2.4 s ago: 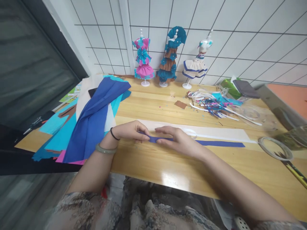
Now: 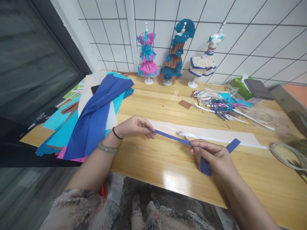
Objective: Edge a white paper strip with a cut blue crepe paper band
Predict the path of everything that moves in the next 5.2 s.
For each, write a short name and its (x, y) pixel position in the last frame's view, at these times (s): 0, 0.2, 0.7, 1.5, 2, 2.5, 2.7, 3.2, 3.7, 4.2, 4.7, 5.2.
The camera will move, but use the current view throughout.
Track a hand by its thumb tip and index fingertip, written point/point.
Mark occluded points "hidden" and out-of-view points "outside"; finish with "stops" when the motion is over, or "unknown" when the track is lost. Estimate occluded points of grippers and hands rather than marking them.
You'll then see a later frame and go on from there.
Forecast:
narrow blue crepe paper strip: (189, 143) (187, 144) (184, 145) (185, 158) (186, 159) (181, 168) (181, 170) (182, 170) (185, 164) (183, 162) (182, 164) (182, 165)
left hand: (151, 132)/(154, 132) (153, 133)/(153, 131) (154, 129)/(152, 120) (154, 132)/(156, 119) (157, 127)/(156, 129) (156, 127)/(154, 132) (157, 127)/(155, 132) (157, 129)/(155, 132) (151, 122)/(148, 123) (147, 117)/(144, 118) (144, 119)/(142, 120) (140, 123)/(139, 124)
right hand: (195, 148)/(191, 146) (193, 149)/(190, 149) (189, 151)/(185, 150) (158, 132)/(161, 139) (160, 131)/(162, 139) (159, 133)/(160, 139) (158, 134)/(160, 138) (158, 135)/(160, 138) (158, 136)/(160, 140) (159, 139)/(158, 135) (158, 141)/(159, 140) (158, 141)/(158, 142)

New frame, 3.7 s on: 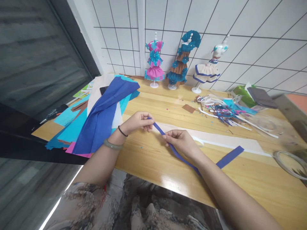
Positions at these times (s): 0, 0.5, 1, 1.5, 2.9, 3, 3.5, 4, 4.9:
narrow blue crepe paper strip: (189, 164) (187, 162) (186, 165) (186, 165) (187, 158) (187, 160) (204, 158) (204, 157) (203, 155)
left hand: (156, 122)/(153, 124) (153, 118)/(150, 119) (150, 119)/(148, 121) (146, 123)/(144, 124) (142, 128)/(139, 129) stops
right hand: (163, 136)/(164, 140) (164, 139)/(163, 136) (163, 141)/(163, 141) (163, 141)/(162, 142) (163, 137)/(165, 140) (164, 137)/(163, 137) (166, 139)/(157, 137) (167, 138)/(158, 135) (168, 135)/(161, 133)

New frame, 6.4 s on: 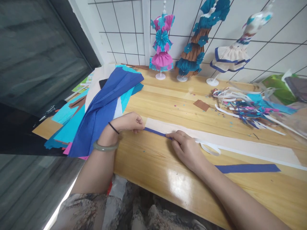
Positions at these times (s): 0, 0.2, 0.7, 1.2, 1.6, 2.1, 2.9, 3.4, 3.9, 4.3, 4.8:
left hand: (144, 129)/(142, 130) (145, 129)/(142, 130) (145, 128)/(141, 130) (144, 128)/(141, 130) (145, 128)/(141, 130) (144, 128)/(142, 130) (145, 128)/(141, 127) (145, 128)/(141, 127) (163, 129)/(164, 130) (163, 129)/(163, 129) (167, 130)/(162, 131)
right hand: (176, 140)/(166, 138) (177, 140)/(167, 137) (176, 137)/(167, 135) (176, 136)/(167, 134) (176, 137)/(167, 134) (176, 137)/(167, 134) (175, 137)/(167, 134) (175, 137)/(167, 134) (175, 137)/(167, 134) (177, 136)/(170, 133) (178, 134)/(175, 131)

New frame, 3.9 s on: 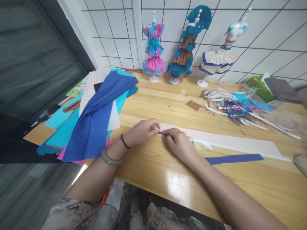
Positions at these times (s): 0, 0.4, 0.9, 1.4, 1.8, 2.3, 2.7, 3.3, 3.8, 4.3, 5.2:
narrow blue crepe paper strip: (210, 160) (213, 161) (214, 160) (220, 167) (219, 166) (210, 158) (212, 159) (231, 160) (204, 171) (204, 167) (203, 166)
white tape backing strip: (202, 144) (202, 144) (202, 144) (202, 144) (202, 144) (202, 144) (202, 144) (202, 144) (202, 144) (202, 144) (233, 143)
left hand: (158, 130)/(159, 130) (158, 130)/(158, 130) (161, 130)/(158, 132) (161, 132)/(159, 131) (163, 133)/(158, 130) (169, 134)/(159, 129) (170, 132)/(166, 131) (172, 134)/(172, 134) (171, 134)/(173, 134) stops
right hand: (169, 137)/(162, 134) (171, 135)/(165, 133) (172, 133)/(169, 131) (173, 135)/(170, 131) (174, 134)/(170, 131) (174, 134)/(171, 131) (176, 136)/(171, 132) (178, 131)/(177, 130) (199, 159)/(192, 155) (240, 165)/(235, 165) unknown

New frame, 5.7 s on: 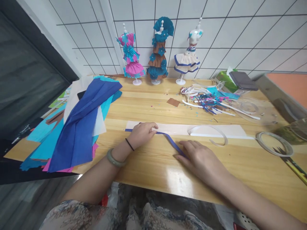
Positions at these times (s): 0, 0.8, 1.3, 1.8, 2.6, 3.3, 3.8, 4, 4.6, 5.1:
narrow blue crepe paper strip: (178, 150) (187, 135) (185, 134) stops
right hand: (179, 153)/(179, 148) (191, 134)/(187, 133) (194, 135)/(187, 135) (193, 136)/(183, 135) (193, 136)/(183, 135) (193, 134)/(186, 132) (194, 135)/(186, 134) (195, 135)/(186, 134) (193, 137)/(183, 135) (192, 138)/(185, 137)

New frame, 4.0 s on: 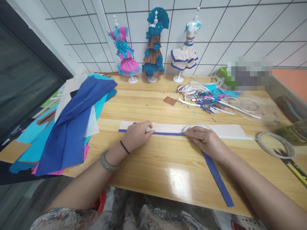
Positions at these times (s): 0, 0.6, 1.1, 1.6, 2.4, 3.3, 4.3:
narrow blue crepe paper strip: (180, 134) (179, 134) (179, 134) (179, 135) (179, 135) (182, 137) (191, 135)
white tape backing strip: (199, 126) (199, 126) (199, 126) (199, 126) (199, 126) (199, 126) (216, 128)
left hand: (153, 131)/(151, 129) (153, 131)/(151, 129) (153, 131)/(151, 129) (152, 130)/(150, 129) (168, 145)/(169, 135) (181, 148)/(177, 140) (181, 146)/(181, 137)
right hand: (190, 136)/(182, 135) (189, 138)/(179, 136) (187, 139)/(180, 138) (187, 139)/(180, 138) (187, 140)/(179, 137) (188, 139)/(180, 138) (212, 132)/(206, 136)

